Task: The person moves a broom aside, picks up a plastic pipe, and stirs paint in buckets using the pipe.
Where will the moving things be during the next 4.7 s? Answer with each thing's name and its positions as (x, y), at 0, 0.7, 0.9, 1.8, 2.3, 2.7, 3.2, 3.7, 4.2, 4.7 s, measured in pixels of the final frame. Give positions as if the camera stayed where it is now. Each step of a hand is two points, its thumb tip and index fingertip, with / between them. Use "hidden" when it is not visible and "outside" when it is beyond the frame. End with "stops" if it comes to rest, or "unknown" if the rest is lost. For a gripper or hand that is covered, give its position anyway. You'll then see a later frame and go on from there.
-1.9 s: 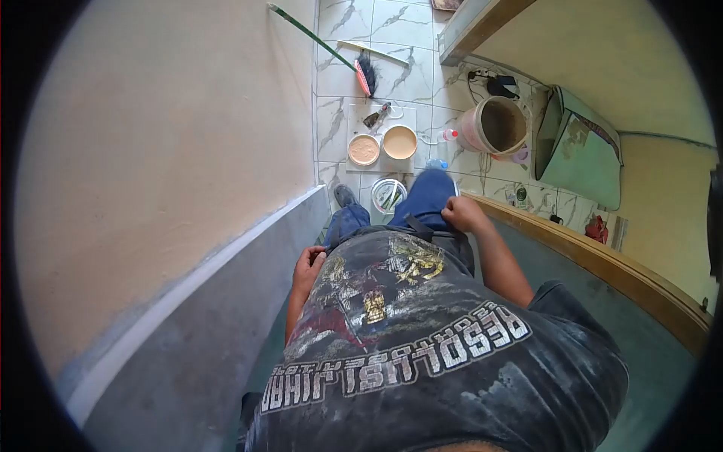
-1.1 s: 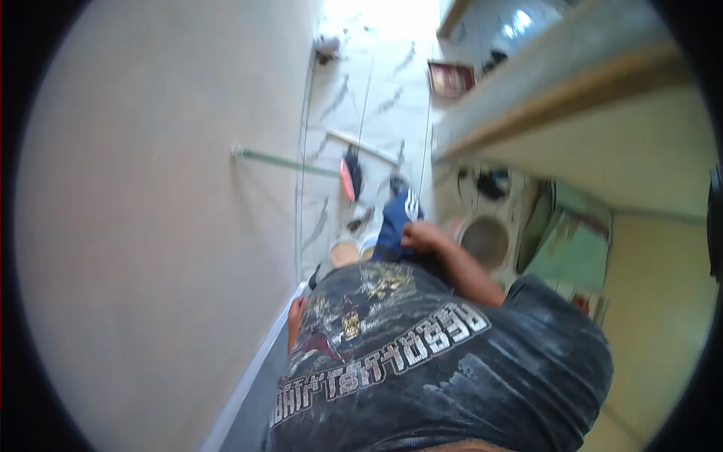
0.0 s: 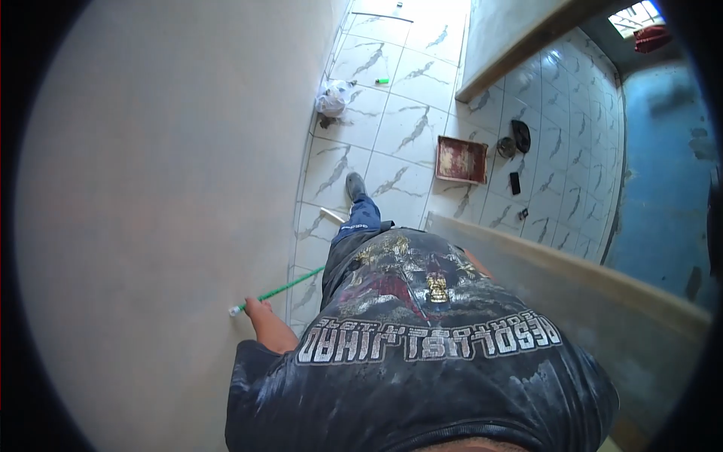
green-handled broom with red head: (293, 282) (285, 208) (305, 172) (299, 99) (318, 83) stops
light gray plastic pipe: (338, 218) (338, 218) (338, 218) (338, 218) (338, 218) (338, 218) (338, 218) (338, 218) (338, 218) (332, 269)
left hand: (243, 295)/(252, 301) (264, 140)/(260, 148) (277, 103)/(273, 108) (292, 52)/(282, 63) (419, 122)/(410, 133) (410, 183)/(408, 187) (418, 244)/(422, 243) (422, 256)/(429, 256) (425, 256)/(434, 268) (420, 272)/(428, 278)
right hand: (442, 261)/(443, 258) (419, 102)/(421, 102) (418, 67)/(419, 68) (449, 29)/(452, 31) (410, 55)/(405, 56) (387, 108)/(383, 111) (368, 193)/(365, 187) (340, 232)/(342, 226) (345, 228)/(349, 222) (331, 277)/(328, 275)

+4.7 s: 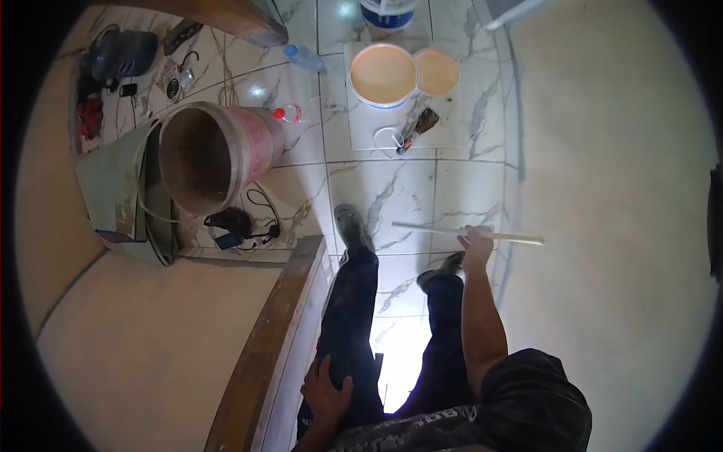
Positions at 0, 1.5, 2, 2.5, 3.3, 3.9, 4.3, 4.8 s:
light gray plastic pipe: (467, 233) (408, 237) (478, 85) (390, 40) (359, 57) (385, 36) (363, 42) (377, 62)
left hand: (349, 382)/(325, 361) (381, 321)/(379, 317) (375, 137)/(389, 130) (332, 133)/(337, 134) (337, 153)/(337, 153) (324, 149)/(324, 150) (332, 152)/(331, 153) (325, 149)/(323, 150)
right hand: (471, 230)/(475, 228) (503, 165)/(518, 141) (461, 89)/(462, 90) (386, 21)/(389, 30) (352, 55)/(358, 58) (373, 37)/(378, 40) (352, 44)/(359, 47) (369, 72)/(377, 72)

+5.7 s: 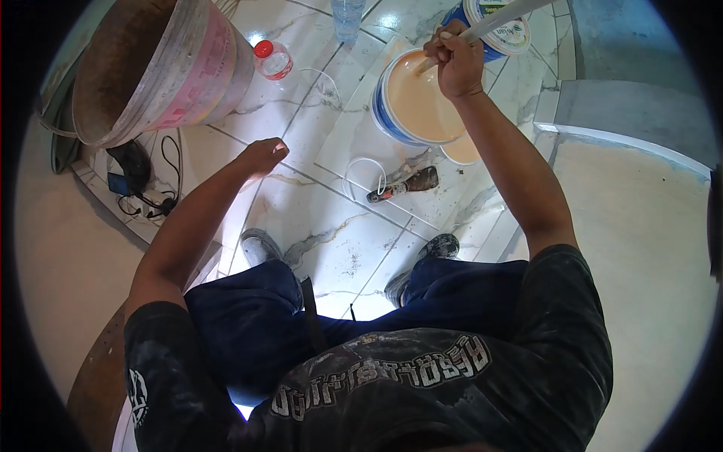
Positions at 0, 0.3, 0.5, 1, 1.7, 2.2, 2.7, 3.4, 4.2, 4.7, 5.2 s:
light gray plastic pipe: (462, 38) (459, 59) (466, 53) (487, 89) (466, 61) (491, 87) (476, 54) (494, 79) (471, 95) (489, 54) (468, 92)
right hand: (445, 36)/(445, 45) (458, 34)/(452, 46) (482, 13)/(485, 24) (503, 49)/(497, 74) (483, 25)/(479, 49) (499, 48)/(498, 73) (490, 16)/(483, 39) (509, 40)/(505, 66) (484, 64)/(483, 84) (504, 17)/(499, 40) (478, 60)/(478, 82)

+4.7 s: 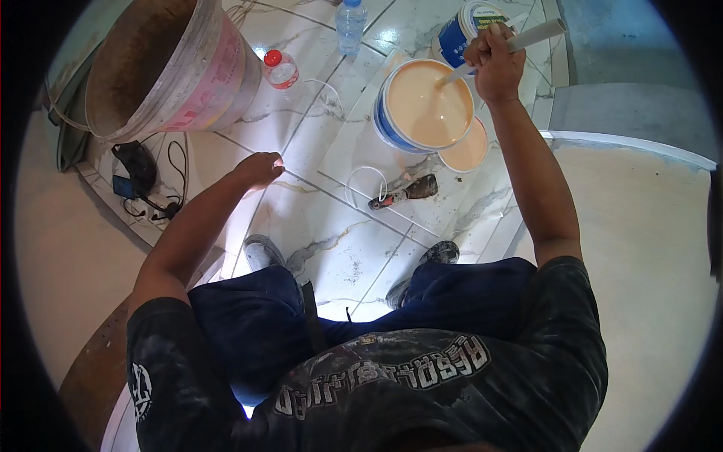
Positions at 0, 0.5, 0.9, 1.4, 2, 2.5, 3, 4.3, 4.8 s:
light gray plastic pipe: (480, 61) (461, 96) (488, 76) (454, 75) (487, 67) (460, 84) (491, 74) (471, 56) (477, 105)
right hand: (493, 26)/(489, 48) (470, 65)/(470, 86) (497, 40)/(494, 61) (461, 44)/(459, 63) (498, 31)/(493, 52) (467, 57)/(468, 74) (504, 36)/(500, 58) (482, 23)/(480, 42) (487, 72)/(484, 92)

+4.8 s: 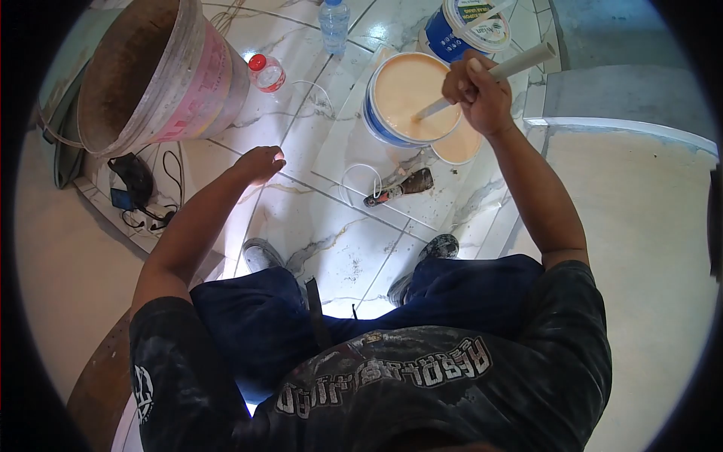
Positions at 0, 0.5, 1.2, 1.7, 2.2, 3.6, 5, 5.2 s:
light gray plastic pipe: (462, 94) (452, 44) (471, 87) (440, 49) (468, 88) (462, 46) (430, 65) (445, 88)
left hand: (283, 163)/(280, 158) (275, 175)/(272, 171) (283, 163)/(279, 159) (274, 175)/(272, 171) (282, 163)/(278, 159) (277, 175)/(273, 171) (280, 170)/(276, 166) (283, 166)/(280, 161)
right hand: (470, 60)/(469, 80) (460, 7)/(456, 27) (482, 50)/(480, 74) (446, 12)/(444, 33) (477, 52)/(475, 74) (468, 11)/(464, 31) (437, 30)/(436, 55) (451, 57)/(451, 78)

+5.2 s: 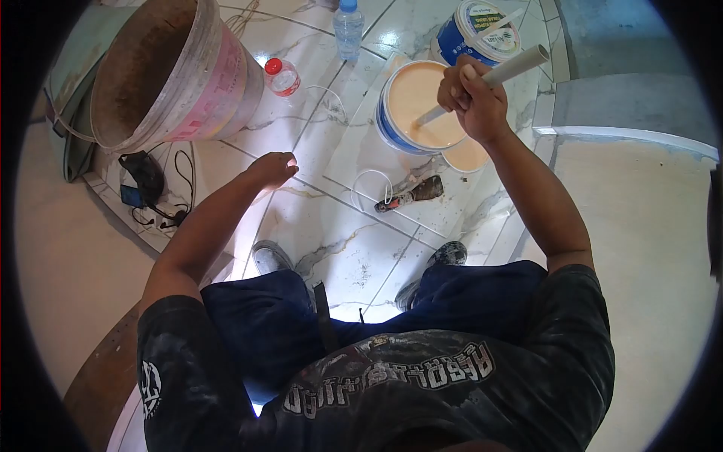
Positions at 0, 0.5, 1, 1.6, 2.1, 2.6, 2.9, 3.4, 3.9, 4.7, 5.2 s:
light gray plastic pipe: (459, 97) (478, 58) (454, 90) (461, 49) (473, 103) (472, 58) (460, 76) (489, 75) (451, 72) (463, 54) (477, 99)
right hand: (465, 67)/(464, 87) (482, 21)/(481, 41) (456, 60)/(457, 84) (459, 19)/(462, 38) (479, 70)/(477, 92) (477, 21)/(482, 42) (459, 41)/(458, 65) (491, 43)/(491, 62) (447, 43)/(451, 67) (463, 20)/(468, 40) (484, 67)/(482, 86)

